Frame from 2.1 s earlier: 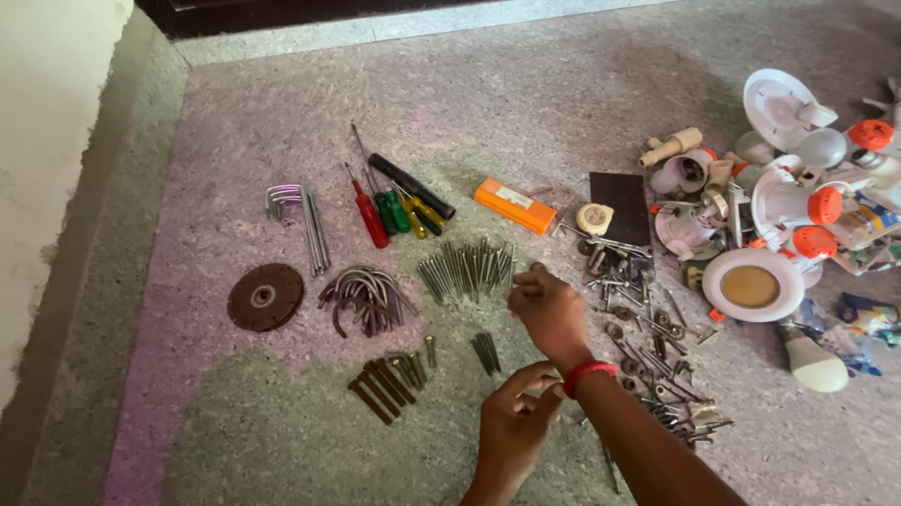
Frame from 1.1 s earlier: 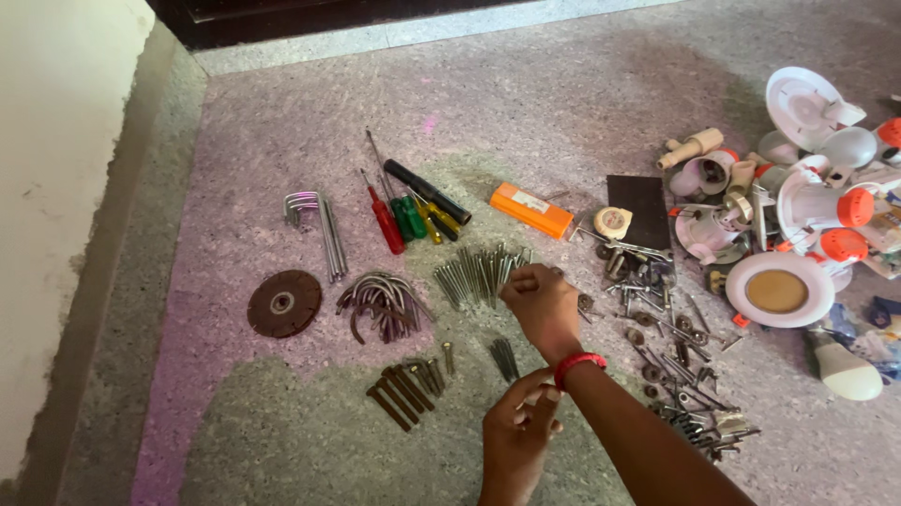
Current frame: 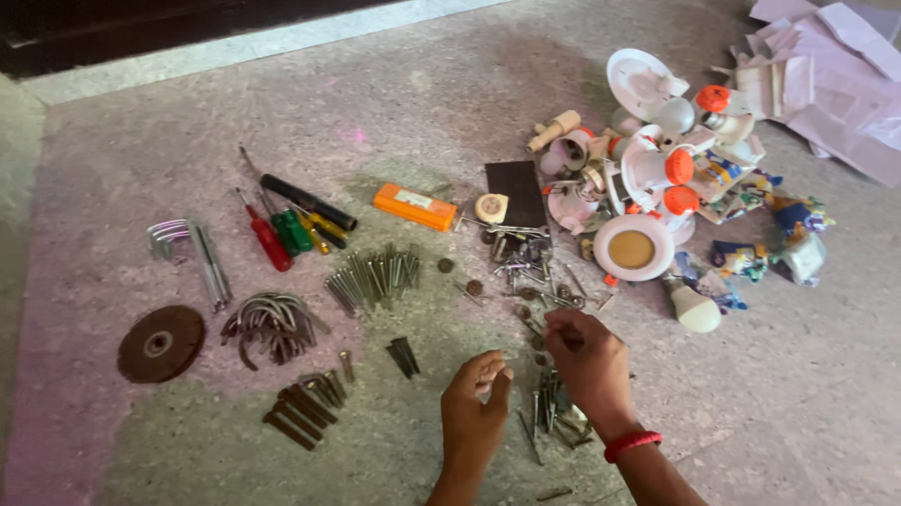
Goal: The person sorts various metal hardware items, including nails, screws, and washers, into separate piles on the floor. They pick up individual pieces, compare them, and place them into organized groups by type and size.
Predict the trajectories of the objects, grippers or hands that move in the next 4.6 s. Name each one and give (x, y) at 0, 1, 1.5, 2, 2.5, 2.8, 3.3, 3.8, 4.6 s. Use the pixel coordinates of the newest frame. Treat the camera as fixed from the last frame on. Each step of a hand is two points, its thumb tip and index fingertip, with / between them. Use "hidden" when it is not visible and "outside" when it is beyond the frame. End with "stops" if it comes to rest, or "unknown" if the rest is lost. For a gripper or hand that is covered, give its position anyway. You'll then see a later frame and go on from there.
steel nail: hidden hidden (564, 377) (565, 366) (529, 306) (463, 283) (410, 266) hidden hidden
left hand: (507, 371)/(498, 354) (552, 400)/(533, 364) (558, 401)/(539, 368) (555, 384)/(538, 366) (524, 371)/(516, 354) (501, 375)/(495, 353) (469, 369)/(464, 346) (471, 374)/(464, 350) (534, 406)/(513, 387)
right hand: (550, 331)/(551, 318) (566, 393)/(561, 358) (575, 378)/(573, 362) (573, 364)/(576, 347) (530, 312)/(530, 299) (455, 289)/(463, 282) (411, 274)/(424, 264) (424, 276)/(433, 265) (534, 345)/(523, 333)

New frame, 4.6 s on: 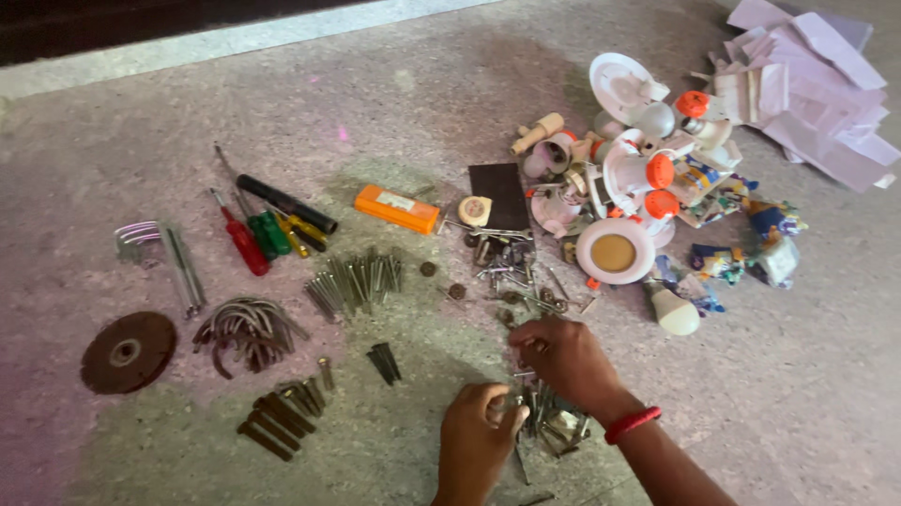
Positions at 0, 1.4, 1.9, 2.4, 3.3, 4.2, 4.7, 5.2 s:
steel nail: (515, 346) (433, 282) (387, 273) hidden hidden hidden hidden hidden
steel nail: hidden hidden hidden hidden (518, 435) (558, 378) (576, 353) (584, 330)
left hand: (526, 410)/(504, 391) (483, 371)/(484, 359) (447, 369)/(449, 356) (443, 373)/(447, 363) (507, 449)/(509, 425) (558, 398)/(555, 388) (583, 379)/(580, 372) (587, 349)/(582, 349)
right hand: (525, 348)/(514, 337) (429, 296)/(434, 272) (381, 283)/(397, 267) (388, 287)/(398, 274) (533, 440)/(529, 432) (565, 388)/(566, 371) (591, 361)/(586, 353) (609, 334)/(591, 329)

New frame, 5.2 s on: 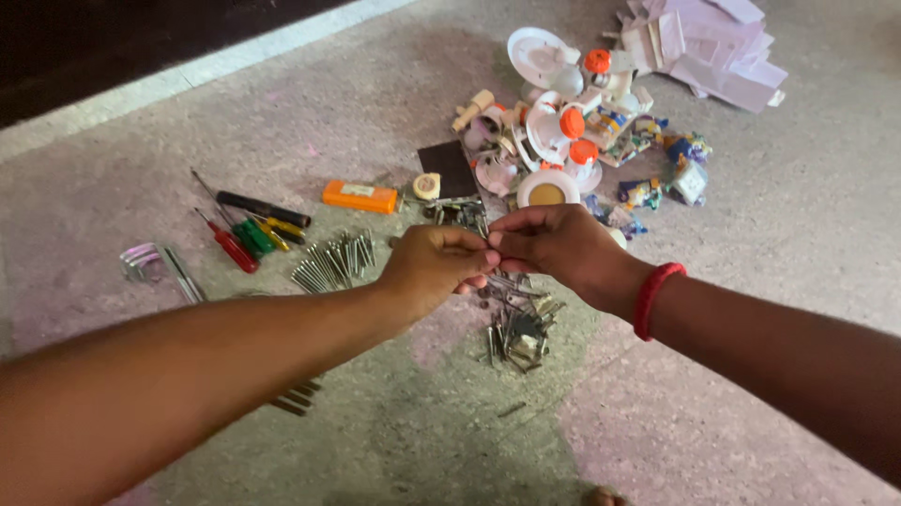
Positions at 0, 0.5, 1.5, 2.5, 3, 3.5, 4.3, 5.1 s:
steel nail: (487, 242) (394, 239) (330, 249) hidden hidden hidden hidden hidden
steel nail: hidden hidden hidden hidden (493, 256) (492, 256) (431, 233) (336, 246)
left hand: (492, 257)/(492, 259) (391, 248)/(400, 248) (331, 254)/(333, 259) (429, 262)/(429, 259) (486, 263)/(486, 252) (485, 263)/(488, 257) (429, 239)/(436, 238) (333, 250)/(339, 252)
right hand: (501, 238)/(493, 240) (400, 227)/(399, 230) (334, 266)/(333, 253) (430, 270)/(433, 262) (499, 259)/(500, 253) (492, 257)/(501, 254) (442, 249)/(438, 240) (337, 257)/(337, 249)

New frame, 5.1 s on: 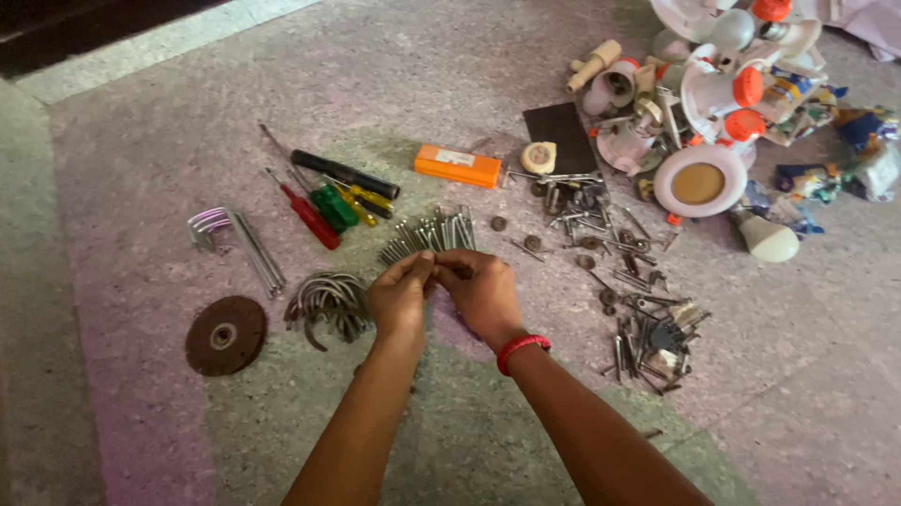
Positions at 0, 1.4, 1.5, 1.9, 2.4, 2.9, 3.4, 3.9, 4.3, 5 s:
thin steel nail: (525, 249) (525, 249) (525, 249) (525, 249) (522, 260) (501, 250) (467, 235) (466, 236) hidden hidden
left hand: (426, 256)/(429, 256) (456, 260)/(454, 253) (471, 262)/(469, 251) (507, 264)/(502, 250) (526, 273)/(519, 263) (516, 265)/(508, 252) (485, 262)/(479, 241) (484, 265)/(476, 246) (485, 262)/(480, 248) (568, 268)/(560, 243)
right hand: (438, 270)/(436, 259) (467, 271)/(457, 245) (483, 276)/(472, 248) (545, 258)/(548, 246) (539, 265)/(543, 259) (521, 267)/(519, 262) (481, 253)/(483, 247) (476, 253)/(480, 244) (489, 255)/(487, 245) (625, 251)/(629, 235)

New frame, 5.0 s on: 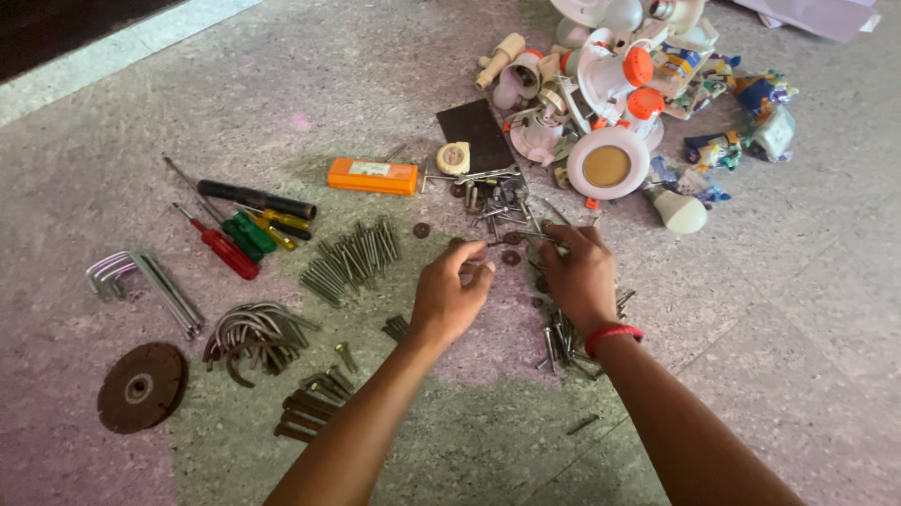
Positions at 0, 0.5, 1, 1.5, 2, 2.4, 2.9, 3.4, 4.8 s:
steel nail: (536, 236) (540, 242) (534, 239) (444, 250) (387, 256) (365, 261) (374, 263) hidden hidden
left hand: (490, 268)/(482, 243) (514, 276)/(507, 257) (509, 278)/(503, 261) (436, 257)/(446, 255) (384, 272)/(387, 258) (364, 273)/(366, 262) (373, 275)/(376, 267) (428, 266)/(432, 260) (493, 284)/(496, 272)
right hand: (544, 244)/(547, 227) (548, 250)/(547, 238) (540, 245)/(541, 232) (463, 254)/(451, 245) (391, 270)/(398, 268) (369, 268)/(377, 266) (379, 274)/(385, 269) (487, 249)/(487, 236) (525, 269)/(527, 256)

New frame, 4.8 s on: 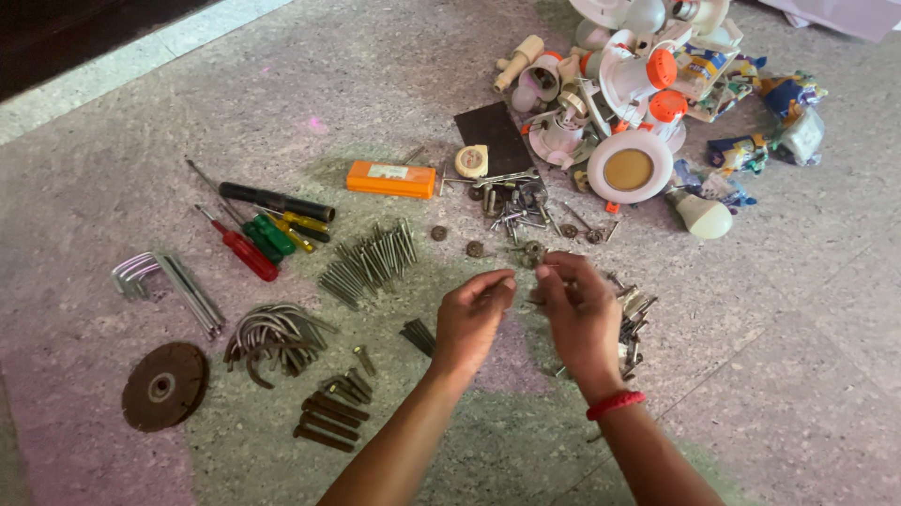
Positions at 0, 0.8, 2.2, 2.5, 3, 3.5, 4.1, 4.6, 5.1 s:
steel nail: (539, 263) (416, 268) hidden hidden hidden hidden hidden hidden hidden
slim silver nail: (576, 216) (576, 216) (576, 216) (576, 216) (576, 216) (576, 216) (572, 214) (501, 234) (422, 246)
left hand: (510, 287)/(513, 276) (414, 286)/(422, 278) (430, 285)/(435, 274) (479, 290)/(469, 261) (522, 281)/(505, 250) (530, 285)/(518, 256) (516, 289)/(512, 264) (481, 280)/(479, 260) (429, 284)/(432, 262)
right hand: (543, 272)/(545, 260) (429, 285)/(439, 262) (444, 271)/(445, 258) (492, 264)/(499, 254) (584, 237)/(590, 233) (588, 228)/(591, 222) (583, 233)/(586, 232) (508, 247)/(506, 244) (434, 268)/(431, 260)

